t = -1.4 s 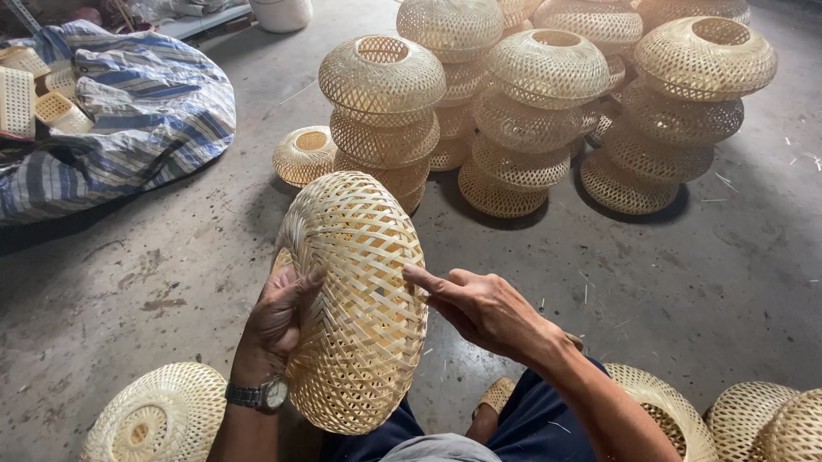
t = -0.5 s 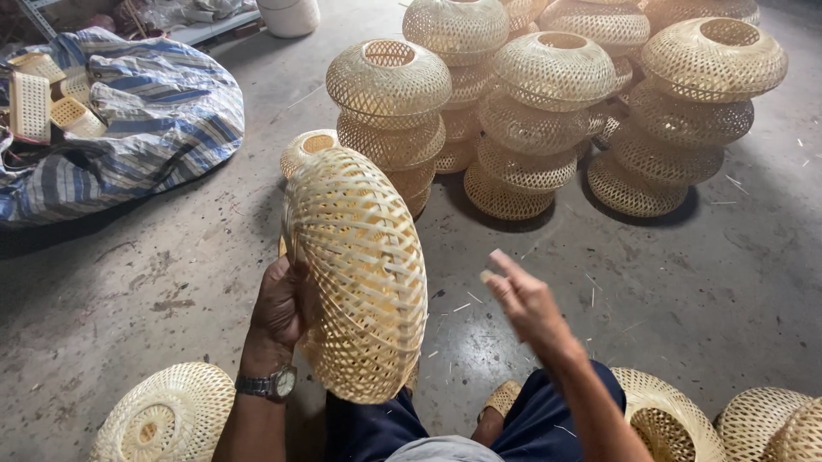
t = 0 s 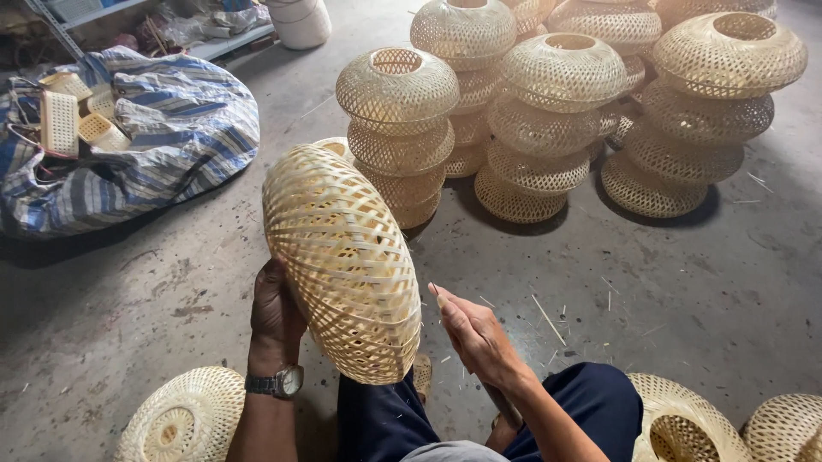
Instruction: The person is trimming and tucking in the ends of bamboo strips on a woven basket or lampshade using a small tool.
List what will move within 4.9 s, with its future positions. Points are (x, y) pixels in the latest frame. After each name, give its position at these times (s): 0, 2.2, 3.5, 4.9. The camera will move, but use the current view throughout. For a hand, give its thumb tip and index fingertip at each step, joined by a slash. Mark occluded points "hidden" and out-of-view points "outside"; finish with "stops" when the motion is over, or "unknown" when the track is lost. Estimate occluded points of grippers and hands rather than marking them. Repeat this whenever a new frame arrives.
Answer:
round woven bamboo lampshade: (342, 263) (333, 280) (350, 276) (363, 305)
long-handled trimming knife: (485, 373) (493, 378) (499, 333) (492, 357)
left hand: (276, 259)/(298, 244) (243, 308)/(269, 285) (280, 314)/(297, 294) (296, 307)/(319, 289)
right hand: (448, 304)/(433, 280) (482, 317)/(466, 306) (468, 259)/(452, 233) (448, 300)/(422, 274)

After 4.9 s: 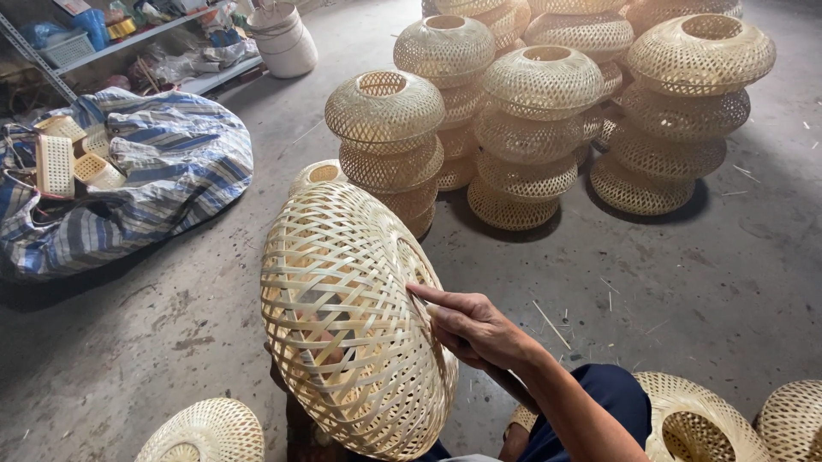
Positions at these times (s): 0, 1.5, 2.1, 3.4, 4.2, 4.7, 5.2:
round woven bamboo lampshade: (358, 321) (370, 307) (373, 307) (332, 301) (318, 293) (314, 290) (318, 282)
long-handled trimming knife: (485, 362) (494, 352) (488, 352) (468, 390) (469, 406) (459, 404) (491, 368)
left hand: (291, 328)/(314, 308) (295, 329)/(316, 305) (299, 330)/(320, 305) (257, 357)/(297, 321) (257, 408)/(285, 384) (254, 385)/(279, 358) (253, 346)/(274, 318)
right hand: (438, 309)/(412, 285) (446, 289)/(428, 265) (446, 284)/(427, 265) (424, 321)/(408, 301) (417, 348)/(409, 301) (411, 335)/(393, 302) (471, 290)/(464, 270)

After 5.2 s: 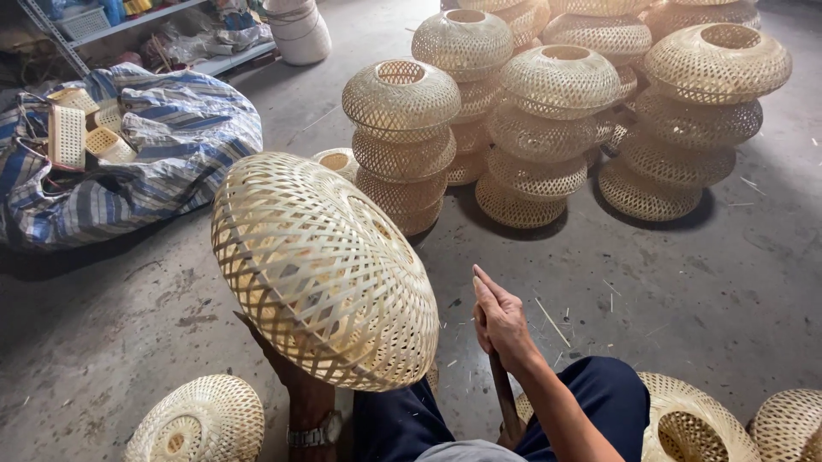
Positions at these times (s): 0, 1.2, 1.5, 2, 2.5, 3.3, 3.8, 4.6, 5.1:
round woven bamboo lampshade: (325, 271) (319, 253) (318, 260) (324, 263) (334, 256) (348, 266) (358, 272) (385, 279) (395, 287)
long-handled trimming knife: (496, 363) (483, 355) (480, 365) (500, 373) (487, 359) (496, 358) (495, 366) (512, 338) (507, 317)
left hand: (258, 331)/(280, 303) (300, 313)/(296, 306) (287, 318)/(299, 302) (271, 307)/(289, 296) (280, 322)/(294, 302) (284, 327)/(297, 305) (278, 318)/(305, 305) (310, 303)/(338, 299) (322, 311)/(341, 306)
right hand: (479, 285)/(473, 265) (441, 275)/(418, 259) (450, 288)/(433, 272) (473, 296)/(464, 274) (457, 275)/(433, 255) (466, 288)/(444, 262) (463, 296)/(444, 270) (478, 261)/(467, 232) (474, 242)/(456, 220)

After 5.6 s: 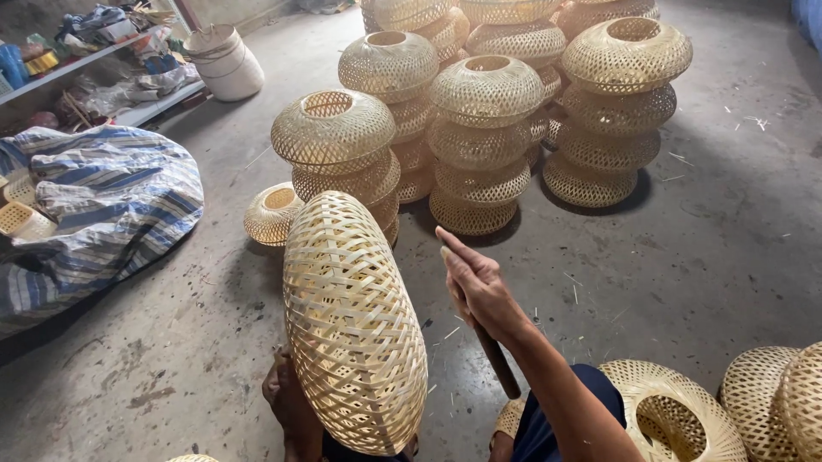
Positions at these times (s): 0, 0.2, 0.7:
left hand: (279, 358)/(305, 351) (285, 357)/(308, 359) (299, 361)/(319, 358)
right hand: (451, 257)/(439, 230) (439, 276)/(434, 245) (437, 268)/(418, 250)

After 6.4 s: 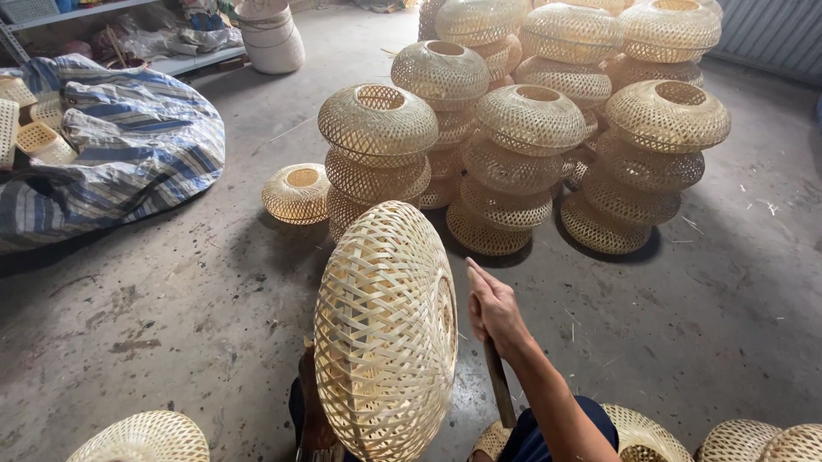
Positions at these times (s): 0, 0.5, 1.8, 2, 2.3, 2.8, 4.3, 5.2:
round woven bamboo lampshade: (385, 331) (407, 290) (324, 303) (310, 307) (301, 312) (309, 317) (347, 321) (361, 339)
long-handled trimming knife: (491, 353) (506, 402) (467, 396) (440, 392) (430, 385) (445, 380) (515, 354) (514, 353)
left hand: (258, 436)/(287, 391) (380, 277)/(378, 263) (369, 292)/(332, 272) (373, 302)/(341, 288) (374, 306)/(353, 298) (368, 299)/(361, 298) (381, 299)/(372, 295) (383, 310)/(393, 299)
right hand: (472, 278)/(467, 257) (501, 343)/(483, 335) (436, 343)/(438, 300) (414, 336)/(426, 288) (404, 327)/(417, 281) (413, 310)/(417, 280) (451, 350)/(426, 318) (445, 354)/(423, 303)

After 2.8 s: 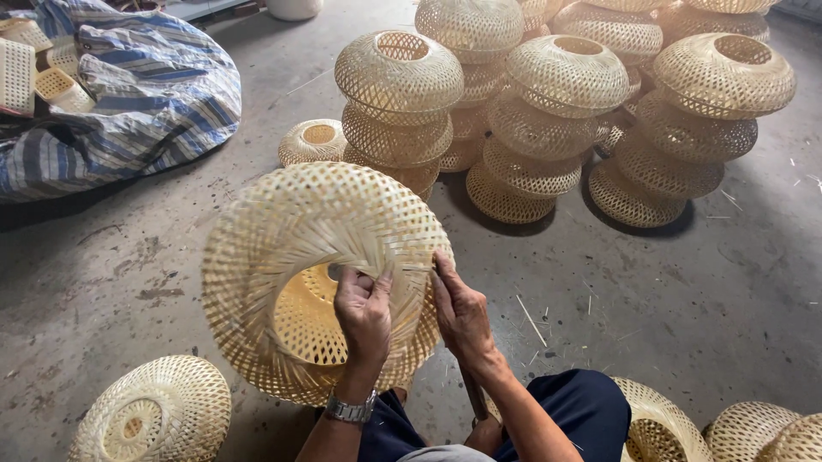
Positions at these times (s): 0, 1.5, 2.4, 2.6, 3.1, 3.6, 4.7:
round woven bamboo lampshade: (327, 282) (366, 289) (379, 308) (379, 306) (378, 308) (365, 274) (352, 286)
long-handled trimming knife: (462, 353) (536, 332) (537, 332) (535, 328) (536, 328) (489, 328) (536, 353)
left hand: (388, 268)/(381, 267) (401, 268)/(392, 264) (402, 279)/(413, 270) (400, 280)/(411, 271) (403, 282)/(415, 270) (418, 276)/(421, 255) (385, 266)/(384, 267)
right hand: (433, 282)/(438, 251) (470, 324)/(447, 290) (464, 328)/(445, 275) (463, 329)/(437, 282) (463, 311)/(438, 282) (438, 304)/(445, 250) (532, 281)/(548, 248)

